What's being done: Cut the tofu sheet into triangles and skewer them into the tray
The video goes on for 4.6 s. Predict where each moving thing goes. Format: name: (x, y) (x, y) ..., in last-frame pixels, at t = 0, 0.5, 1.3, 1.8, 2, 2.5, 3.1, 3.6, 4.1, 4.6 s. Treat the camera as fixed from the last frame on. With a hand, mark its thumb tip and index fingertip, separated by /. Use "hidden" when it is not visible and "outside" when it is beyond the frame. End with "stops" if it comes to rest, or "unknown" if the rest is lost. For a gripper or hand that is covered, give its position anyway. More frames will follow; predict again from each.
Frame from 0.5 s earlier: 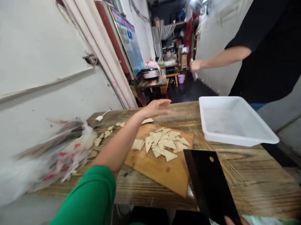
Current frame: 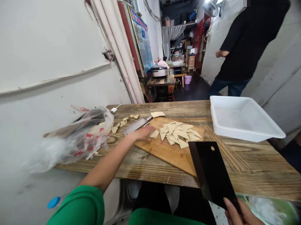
black cleaver: hidden (204, 172) (173, 151) (164, 143) (159, 143) (160, 144) (161, 144) (161, 145) (156, 147) (157, 129)
square tofu sheet stack: (154, 134) (158, 147) (157, 146) (156, 148) (156, 148) (156, 149) (156, 149) (156, 149) (155, 147) (155, 139)
left hand: (151, 140)/(158, 130) (156, 154)/(158, 145) (155, 155)/(156, 150) (153, 155)/(154, 150) (152, 156)/(155, 152) (152, 157)/(155, 152) (152, 156)/(155, 152) (153, 156)/(156, 151) (153, 155)/(155, 152) (153, 143)/(155, 141)

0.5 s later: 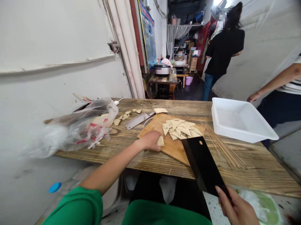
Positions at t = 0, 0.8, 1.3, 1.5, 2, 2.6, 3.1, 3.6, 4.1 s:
black cleaver: (205, 166) (178, 145) (170, 137) (164, 137) (165, 138) (166, 138) (166, 139) (161, 140) (163, 123)
square tofu sheet stack: (160, 141) (161, 140) (159, 141) (159, 142) (159, 142) (159, 143) (159, 143) (159, 140) (158, 134)
left hand: (159, 147)/(161, 139) (158, 148)/(160, 143) (157, 148)/(158, 144) (156, 149)/(159, 145) (156, 149)/(159, 145) (156, 149)/(159, 145) (156, 149)/(160, 145) (157, 148)/(159, 145) (156, 137)/(158, 136)
right hand: (217, 191)/(217, 188) (191, 153)/(195, 157) (185, 143)/(191, 147) (179, 142)/(186, 144) (179, 142)/(186, 146) (180, 142)/(185, 145) (180, 144)/(184, 146) (183, 147)/(179, 147) (176, 129)/(177, 130)

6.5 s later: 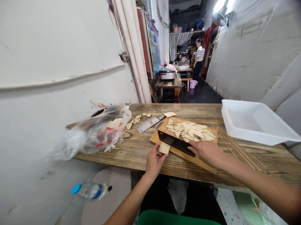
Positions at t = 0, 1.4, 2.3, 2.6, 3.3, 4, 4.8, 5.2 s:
black cleaver: (175, 143) (205, 146) (205, 147) (201, 148) (199, 151) (182, 136) (187, 135) (187, 138)
rectangular tofu sheet: (164, 148) (171, 138) (179, 143) (177, 143) stops
left hand: (167, 155)/(160, 145) (172, 143)/(169, 137) (178, 147)/(179, 139) (176, 150)/(175, 139) (175, 148)/(174, 141) (175, 150)/(177, 146) stops
right hand: (189, 147)/(194, 149) (221, 163)/(219, 165) (221, 162)/(221, 165) (218, 158)/(222, 162) (216, 161)/(221, 163) (197, 140)/(203, 142) (201, 141)/(207, 144) (201, 144)/(206, 148)

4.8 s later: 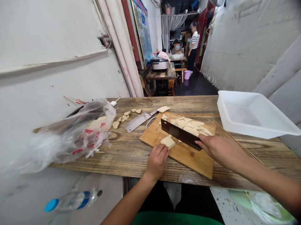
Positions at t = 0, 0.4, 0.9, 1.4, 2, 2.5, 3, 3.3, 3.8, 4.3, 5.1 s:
black cleaver: (181, 134) (180, 138) (175, 136) (171, 138) (171, 138) (170, 138) (170, 138) (170, 139) (170, 139) (170, 139) (181, 123)
right hand: (197, 141)/(203, 144) (197, 145)/(203, 148) (195, 142)/(201, 144) (192, 139)/(197, 141) (191, 138)/(196, 139) (190, 138)/(195, 139) (189, 139)/(193, 138) (188, 139)/(191, 137) (187, 141)/(190, 137) (187, 141)/(189, 138) (200, 141)/(204, 143)

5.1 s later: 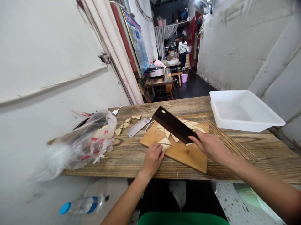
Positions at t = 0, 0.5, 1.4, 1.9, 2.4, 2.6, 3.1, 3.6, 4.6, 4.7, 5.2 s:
black cleaver: (173, 124) (201, 140) (205, 145) (200, 144) (195, 143) (175, 141) (162, 143) (160, 143) (192, 143) (194, 144) (195, 145)
rectangular tofu sheet: (161, 114) (161, 114) (161, 114) (164, 112) (152, 128) (154, 143) (151, 147) (151, 147) (156, 139) (157, 140) (163, 141)
left hand: (164, 152)/(165, 147) (165, 147)/(166, 139) (166, 119)/(165, 114) (164, 114)/(163, 113) (148, 129)/(150, 128) (150, 144)/(151, 144) (153, 154)/(148, 147) (153, 152)/(149, 148) (152, 143)/(155, 140) (152, 145)/(158, 138) (164, 147)/(163, 142)
right hand: (190, 139)/(195, 140) (211, 157)/(213, 162) (212, 163)/(212, 169) unknown

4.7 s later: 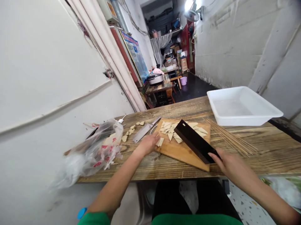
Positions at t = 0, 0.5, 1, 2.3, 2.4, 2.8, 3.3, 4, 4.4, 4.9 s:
black cleaver: (194, 142) (195, 143) (187, 144) (169, 140) (169, 140) (168, 141) (168, 141) (168, 142) (168, 143) (171, 137)
rectangular tofu sheet: (160, 142) (166, 143) (168, 147) stops
left hand: (156, 147)/(161, 140) (167, 148)/(166, 144) (167, 154)/(162, 144) (167, 156)/(169, 149) (167, 156)/(169, 149) (167, 156)/(169, 149) stops
right hand: (209, 155)/(215, 158) (211, 156)/(216, 159) (203, 150)/(208, 153) (184, 138)/(189, 139) (184, 139)/(189, 139) (184, 138)/(188, 138) (184, 138)/(188, 138) (184, 140)/(187, 139) (184, 141)/(186, 139) (188, 142)/(194, 143)

